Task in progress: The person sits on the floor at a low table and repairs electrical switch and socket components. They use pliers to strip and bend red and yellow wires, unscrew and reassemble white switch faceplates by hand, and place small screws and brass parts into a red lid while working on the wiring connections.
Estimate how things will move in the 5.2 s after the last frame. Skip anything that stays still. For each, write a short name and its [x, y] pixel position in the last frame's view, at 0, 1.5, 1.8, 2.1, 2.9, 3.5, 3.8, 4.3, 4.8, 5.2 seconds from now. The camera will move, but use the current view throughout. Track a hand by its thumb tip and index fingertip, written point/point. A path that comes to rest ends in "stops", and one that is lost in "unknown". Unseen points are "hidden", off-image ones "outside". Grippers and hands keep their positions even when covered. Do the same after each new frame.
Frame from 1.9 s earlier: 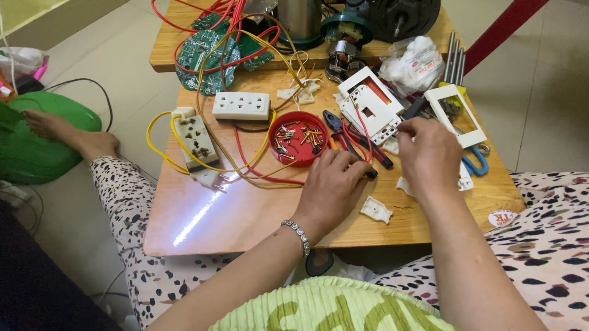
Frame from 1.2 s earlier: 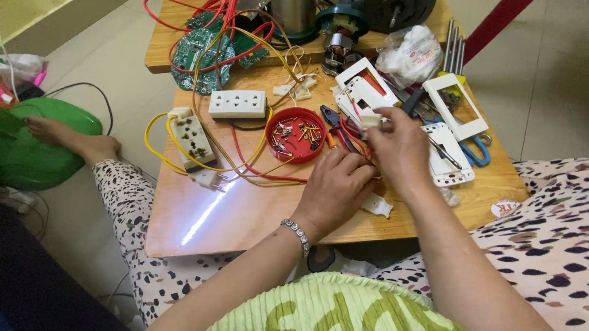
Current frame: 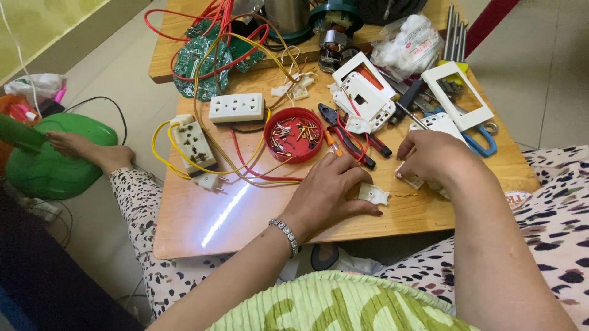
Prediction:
red wire with stripped ends: [294, 180] [342, 154] [343, 154] [343, 158] [347, 164] [343, 170] [342, 170] [338, 160] [334, 158] [334, 159]
small white plastic socket insert: [373, 194] [357, 150] stops
small white plastic socket insert: [410, 177] [358, 134] stops
small cream plastic socket insert: [301, 87] [301, 87] [329, 80] [330, 86] [323, 79] [347, 113] [338, 112] stops
left hand: [379, 215]/[369, 183] [344, 100]/[319, 96] [340, 98]/[319, 96] [333, 100]/[321, 86] [336, 87]/[323, 82] [358, 127]/[345, 123] [313, 106]/[309, 109] [272, 102]/[271, 92] [278, 103]/[274, 97] [287, 104]/[285, 91]
right hand: [403, 177]/[403, 161] [380, 109]/[372, 99] [379, 110]/[370, 100] [378, 113]/[368, 104] [379, 117]/[368, 106] [372, 114]/[365, 107] [371, 118]/[365, 109] [370, 111]/[363, 102] stops

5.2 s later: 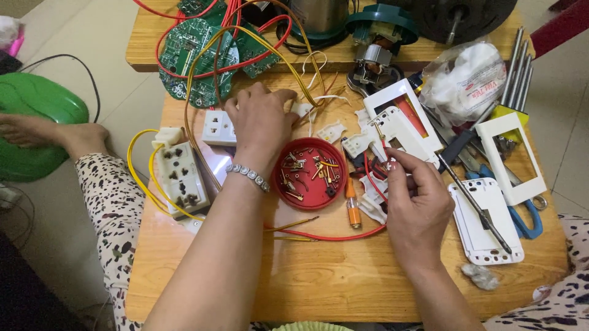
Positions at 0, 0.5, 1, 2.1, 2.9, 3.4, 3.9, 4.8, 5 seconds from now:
red wire with stripped ends: [348, 238] [352, 239] [353, 241] [352, 243] [351, 243] [350, 243] [353, 246] [360, 227] [361, 227]
white three-outlet socket block: [225, 129] [225, 129] [235, 134] [235, 134] [235, 136] [219, 133] [228, 155] stops
small white plastic socket insert: [301, 109] [304, 108] [309, 111] [313, 116] [306, 129] [299, 140] [284, 213] [327, 281] [318, 273]
left hand: [292, 116]/[292, 99] [294, 116]/[291, 100] [300, 119]/[296, 102] [311, 123]/[305, 106] [296, 110]/[300, 106] [292, 116]/[292, 104] [288, 168]/[283, 142] [329, 211]/[318, 182] [317, 202]/[311, 175]
right hand: [395, 165]/[389, 152] [395, 168]/[389, 154] [397, 168]/[389, 154] [395, 172]/[387, 158] [395, 172]/[386, 158] [393, 173]/[386, 158] [415, 180]/[410, 166] [392, 174]/[394, 169] [410, 176]/[408, 164]

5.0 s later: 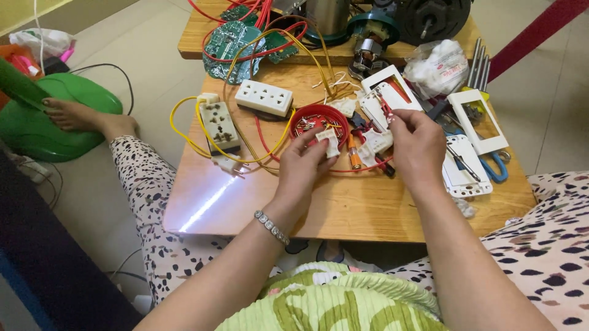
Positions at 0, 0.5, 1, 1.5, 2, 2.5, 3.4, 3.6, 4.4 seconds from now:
red wire with stripped ends: [357, 170] [336, 186] [331, 186] [329, 185] [329, 183] [331, 183] [333, 183] [333, 183] [339, 181]
small white plastic socket insert: [328, 142] [318, 118] [322, 130] [324, 127] [324, 127] [327, 127] [333, 130] [334, 128] [322, 134]
left hand: [323, 142]/[318, 129] [311, 116]/[309, 103] [313, 130]/[309, 117] [314, 131]/[307, 119] [314, 121]/[309, 115] [315, 121]/[314, 116] [326, 125]/[323, 115] [328, 128]/[323, 118] [316, 129]/[312, 123]
right hand: [391, 123]/[389, 117] [350, 142]/[343, 133] [339, 144]/[335, 138] [340, 144]/[335, 137] [337, 144]/[331, 139] [343, 144]/[344, 138] [345, 141]/[341, 133] [344, 141]/[340, 135] [372, 137]/[378, 133]

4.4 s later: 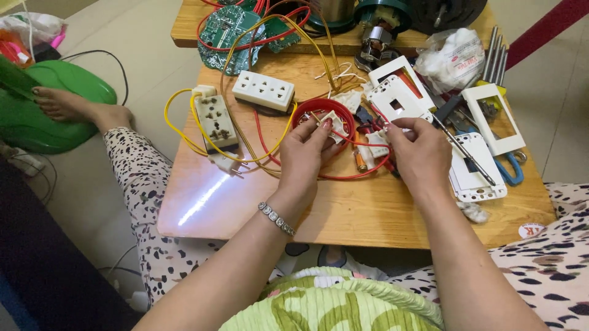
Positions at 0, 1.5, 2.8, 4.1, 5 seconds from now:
red wire with stripped ends: [350, 177] [342, 187] [343, 189] [341, 181] [344, 181]
left hand: [328, 122]/[323, 115] [330, 114]/[323, 109] [335, 114]/[326, 109] [330, 104]/[325, 108] [338, 102]/[333, 105]
right hand: [388, 131]/[393, 128] [360, 136]/[359, 133] [359, 141]/[357, 139] [346, 135]/[343, 129] [353, 131]/[350, 127]

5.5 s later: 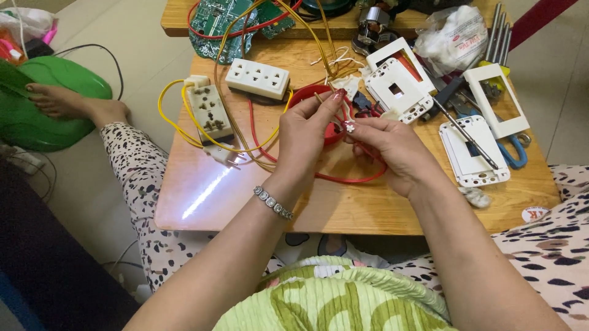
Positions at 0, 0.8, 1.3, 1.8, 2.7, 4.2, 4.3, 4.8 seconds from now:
red wire with stripped ends: [350, 181] [346, 183] [346, 186] [344, 190] [347, 184] [348, 191] [347, 190] [344, 196]
small white plastic socket insert: [340, 115] [339, 122] hidden hidden hidden [333, 125] [332, 126] [331, 131]
left hand: [338, 94]/[331, 93] [346, 99]/[339, 97] [348, 100]/[343, 96] [349, 97]/[346, 93] [351, 102]/[345, 95] [340, 110]/[334, 101] [337, 116]/[337, 109] [346, 117]/[339, 111]
right hand: [347, 128]/[347, 123] [346, 125]/[341, 138] [347, 126]/[345, 132] [351, 120]/[346, 126] [348, 125]/[345, 130] [343, 127]/[339, 136] [338, 129]/[336, 144] [333, 131]/[338, 150]

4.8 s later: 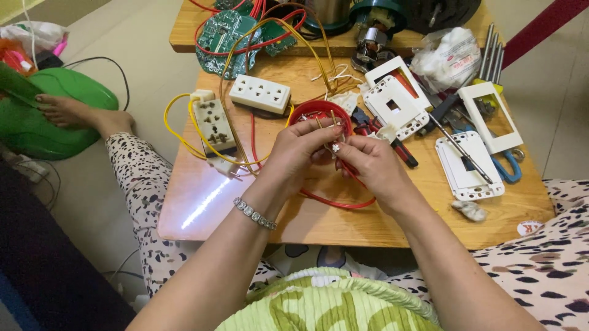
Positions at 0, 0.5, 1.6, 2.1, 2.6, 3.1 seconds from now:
small white plastic socket insert: [329, 143] [338, 131] [336, 130] [345, 127] [343, 122] [334, 129]
left hand: [343, 130]/[337, 123] [344, 125]/[340, 118] [334, 114]/[332, 115] [345, 116]/[338, 108] [334, 113]/[342, 119] [330, 110]/[333, 114]
right hand: [332, 143]/[336, 161] [336, 141]/[335, 160] [335, 138]/[332, 156] [342, 135]/[340, 148] [346, 130]/[344, 146] [335, 139]/[332, 156]

